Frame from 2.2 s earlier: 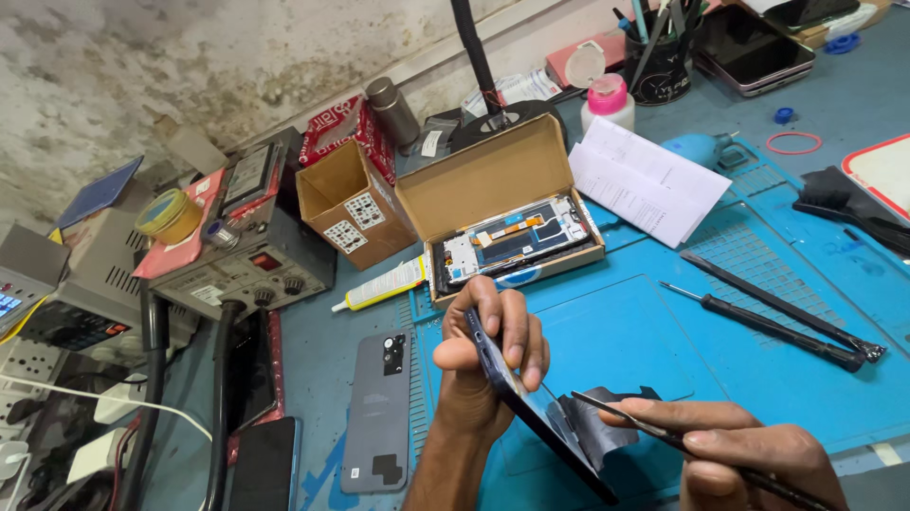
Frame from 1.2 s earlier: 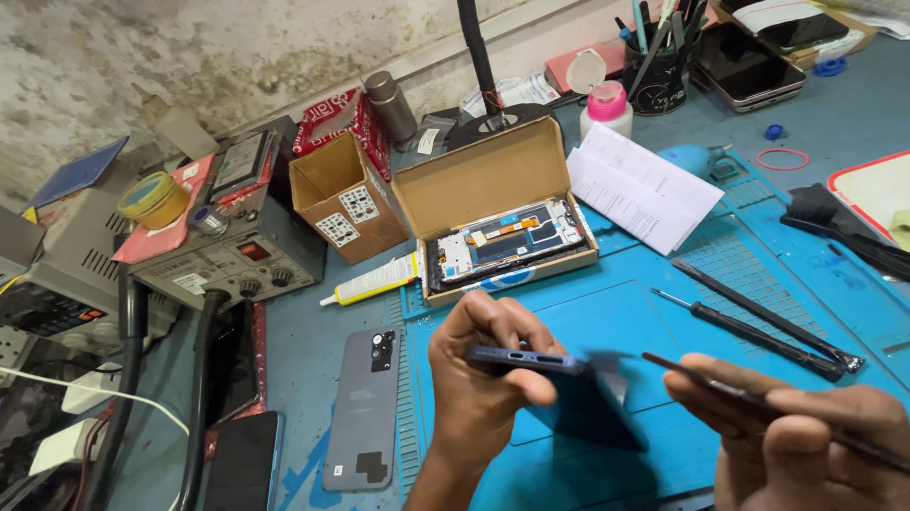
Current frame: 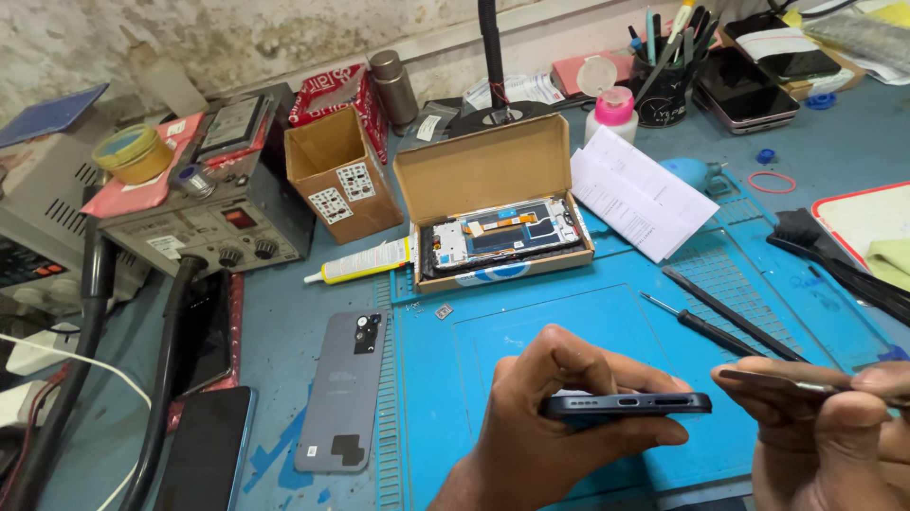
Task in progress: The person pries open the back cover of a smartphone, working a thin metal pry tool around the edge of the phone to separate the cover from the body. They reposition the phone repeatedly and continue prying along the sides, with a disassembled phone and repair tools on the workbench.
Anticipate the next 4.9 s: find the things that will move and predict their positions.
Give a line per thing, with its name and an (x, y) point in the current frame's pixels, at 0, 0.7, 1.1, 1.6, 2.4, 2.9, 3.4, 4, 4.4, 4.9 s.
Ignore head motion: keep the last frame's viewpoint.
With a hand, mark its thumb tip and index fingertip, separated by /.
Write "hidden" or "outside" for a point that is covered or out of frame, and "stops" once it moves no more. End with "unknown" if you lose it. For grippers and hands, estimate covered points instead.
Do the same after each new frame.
dark blue smartphone with back removed: (626, 406) (630, 395) (627, 380) (620, 374) (606, 364) (609, 366) (609, 355) (608, 360) (586, 356) (584, 359)
thin metal pry tool: (825, 389) (832, 367) (807, 359) (812, 388) (719, 408) (777, 408) (756, 417) (796, 317) (643, 387) (782, 385)
left hand: (672, 435)/(592, 391) (673, 423)/(659, 377) (669, 408)/(655, 365) (669, 396)/(656, 362) (658, 378)/(643, 350) (660, 381)/(642, 359) (654, 363)/(637, 333) (655, 373)/(642, 342) (649, 364)/(626, 341) (648, 365)/(625, 345)
right hand: (862, 405)/(846, 387) (852, 366)/(870, 332) (757, 357)/(777, 330) (733, 396)/(752, 364) (718, 434)/(681, 368) (715, 404)/(740, 373) (741, 457)/(763, 426) (718, 348)/(722, 320) (650, 405)/(634, 366) (648, 377)/(669, 352)

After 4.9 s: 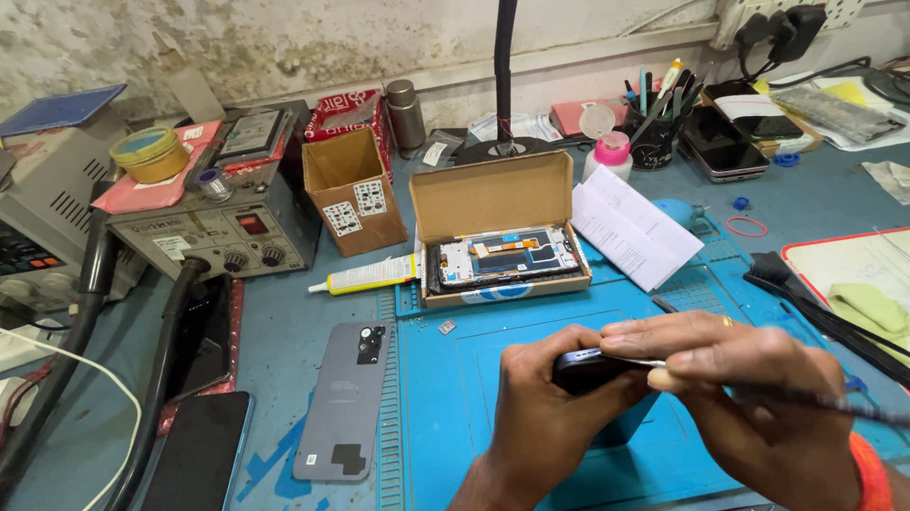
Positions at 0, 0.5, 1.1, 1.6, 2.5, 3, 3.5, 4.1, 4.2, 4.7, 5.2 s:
dark blue smartphone with back removed: (591, 372) (602, 367) (662, 394) (658, 389) (715, 412) (671, 396) (595, 387) (630, 430) (635, 435) (635, 431) (632, 422)
thin metal pry tool: (775, 390) (697, 438) (837, 408) (841, 400) (841, 475) (871, 455) (848, 425) (806, 399) (794, 395) (785, 391) (792, 375)
left hand: (650, 378)/(629, 360) (624, 361)/(613, 339) (662, 430)/(641, 391) (699, 432)/(665, 392) (718, 442)/(697, 407) (669, 431)/(653, 387) (615, 422)/(588, 380) (710, 496)/(605, 395) (683, 455)/(612, 395) outside/(620, 392) (676, 485)/(663, 366)
right hand: (657, 384)/(680, 359) (659, 453)/(651, 410) (836, 410)/(852, 375) (781, 399)/(809, 378) (783, 432)/(817, 397) (805, 424)/(840, 422) (785, 418)/(809, 412) (755, 412)/(732, 407) (733, 406)/(710, 405) (719, 401)/(705, 405) (739, 393)/(723, 391)

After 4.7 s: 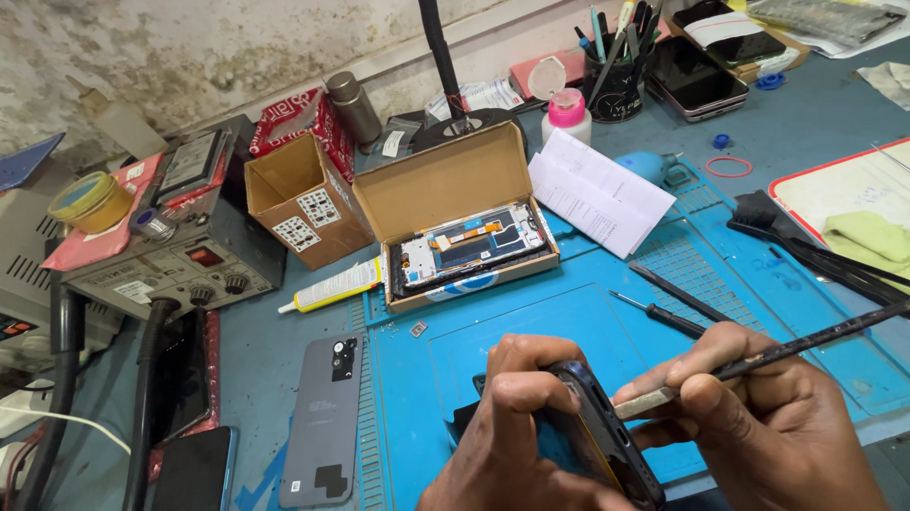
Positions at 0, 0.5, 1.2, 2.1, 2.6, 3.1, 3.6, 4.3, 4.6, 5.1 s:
dark blue smartphone with back removed: (590, 433) (589, 422) (587, 430) (582, 431) (578, 411) (571, 406) (572, 401) (569, 422) stops
thin metal pry tool: (765, 358) (771, 339) (753, 337) (727, 336) (743, 353) (680, 394) (682, 374) (683, 384) (680, 376) (686, 376)
left hand: outside/(563, 397) (640, 486)/(616, 356) (635, 495)/(603, 388) (644, 495)/(617, 380) (626, 468)/(608, 342) (625, 457)/(616, 337) (632, 467)/(629, 330) (625, 494)/(619, 365) stops
right hand: (694, 378)/(684, 381) (713, 367)/(700, 364) (695, 372)/(681, 381) (689, 378)/(671, 390) (756, 367)/(689, 406) (685, 411)/(664, 380) (662, 386)/(668, 396) (650, 408)/(656, 420) stops

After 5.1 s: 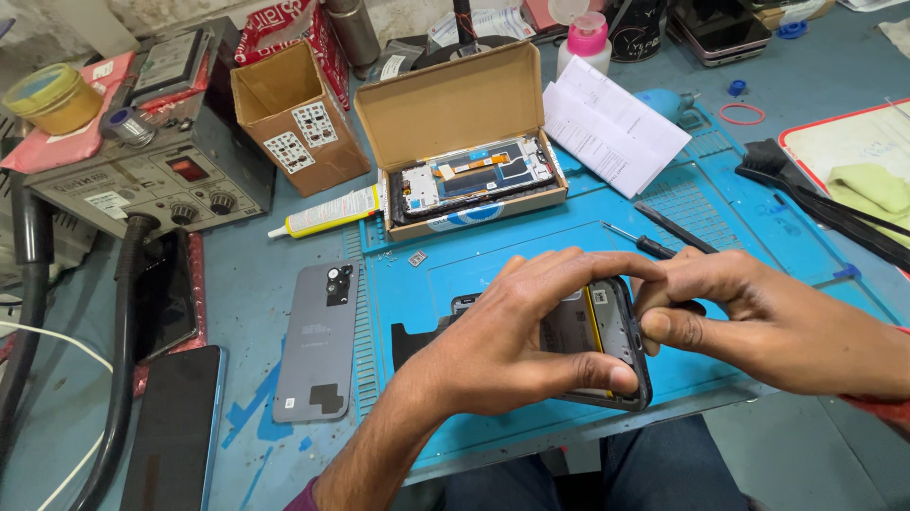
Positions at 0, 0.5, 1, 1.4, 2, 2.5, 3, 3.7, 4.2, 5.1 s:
dark blue smartphone with back removed: (574, 338) (580, 344) (580, 346) (574, 334) (590, 311) (551, 340) (542, 339) (538, 337) (536, 340) (537, 350)
thin metal pry tool: (688, 307) (709, 324) (709, 322) (706, 307) (653, 289) (689, 207) (630, 225) (579, 218) (666, 212) (689, 210)
left hand: (634, 399)/(636, 280) (646, 407)/(657, 300) (641, 410)/(663, 296) (656, 403)/(662, 287) (604, 337)/(625, 290) (615, 396)/(616, 318) (601, 387)/(601, 307) (605, 381)/(593, 283) (603, 379)/(591, 287) (691, 222)/(705, 176)
right hand: (646, 334)/(651, 343) (665, 349)/(668, 366) (669, 352)/(679, 372) (665, 340)/(658, 363) (673, 304)/(652, 294) (712, 328)/(659, 330) (704, 309)/(660, 291) (589, 258)/(595, 222) (638, 266)/(637, 251) (659, 286)/(653, 266)

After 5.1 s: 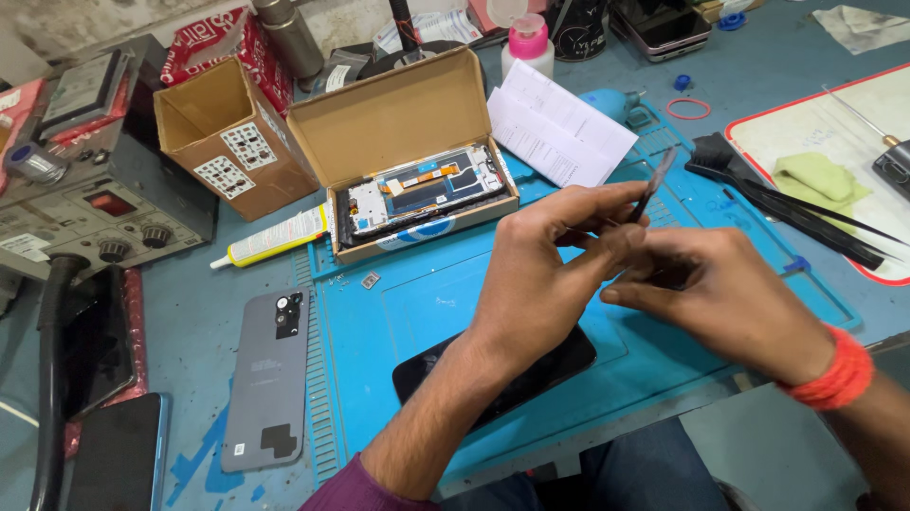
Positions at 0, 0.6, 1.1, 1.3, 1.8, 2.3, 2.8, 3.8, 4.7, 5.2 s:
dark blue smartphone with back removed: (498, 369) (497, 362) (513, 348) (524, 334) (495, 314) (496, 329) (501, 322) (489, 320) (501, 313) (472, 305)
thin metal pry tool: (636, 216) (656, 240) (584, 216) (584, 217) (595, 235) (601, 210) (638, 172) (572, 194) (652, 124) (633, 239)
left hand: (635, 231)/(646, 182) (582, 411)/(569, 292) (525, 380)/(545, 340) (529, 350)/(535, 325) (522, 323)/(506, 287) (504, 316)/(495, 277) (501, 305)/(493, 264) (494, 303)/(501, 261) (487, 274)/(488, 242) (429, 238)/(430, 198)
right hand: (614, 294)/(608, 273) (599, 302)/(592, 296) (567, 285)/(569, 289) (562, 264)/(564, 270) (573, 254)/(567, 266) (571, 246)/(575, 250) (584, 238)/(595, 234) (557, 226)/(556, 244) (625, 121)/(610, 153) (586, 284)/(582, 296)

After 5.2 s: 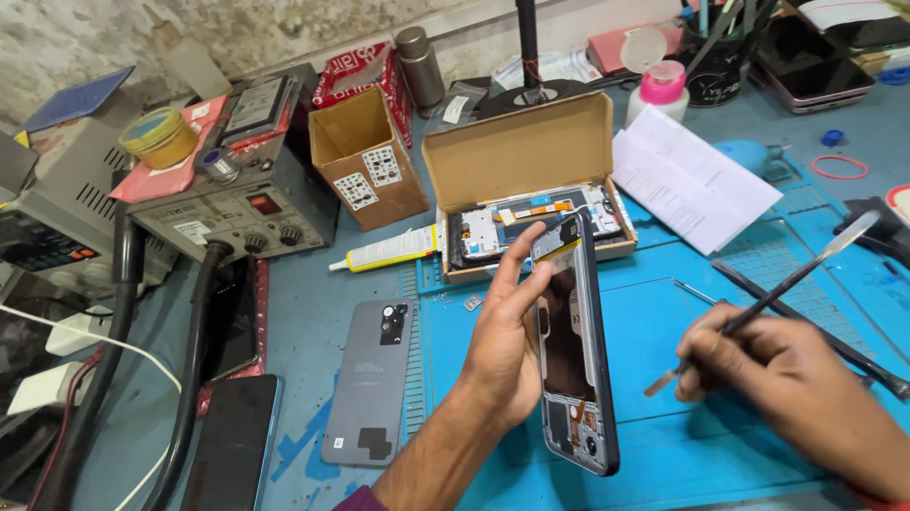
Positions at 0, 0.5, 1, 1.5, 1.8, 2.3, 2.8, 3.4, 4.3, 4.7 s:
dark blue smartphone with back removed: (573, 343) (525, 347) (562, 340) (615, 386) (635, 429) (642, 436) (649, 437) (645, 419) (677, 444) (660, 432)
thin metal pry tool: (762, 302) (755, 329) (742, 320) (767, 318) (782, 305) (773, 299) (774, 284) outside stops
left hand: (544, 273)/(545, 233) (439, 273)/(505, 234) (474, 259)/(534, 197) (647, 361)/(624, 306) (671, 436)/(653, 371) (676, 460)/(667, 406) (676, 465)/(674, 411) (675, 422)/(639, 380) (714, 421)/(693, 383) (682, 398)/(666, 360)
right hand: (699, 342)/(690, 354) (687, 366)/(686, 379) (681, 359)/(680, 372) (679, 348)/(668, 341) (683, 334)/(668, 324) (685, 331)/(666, 315) (694, 326)/(674, 297) (756, 407)/(707, 369) (795, 496)/(798, 457) (806, 486)/(733, 437)

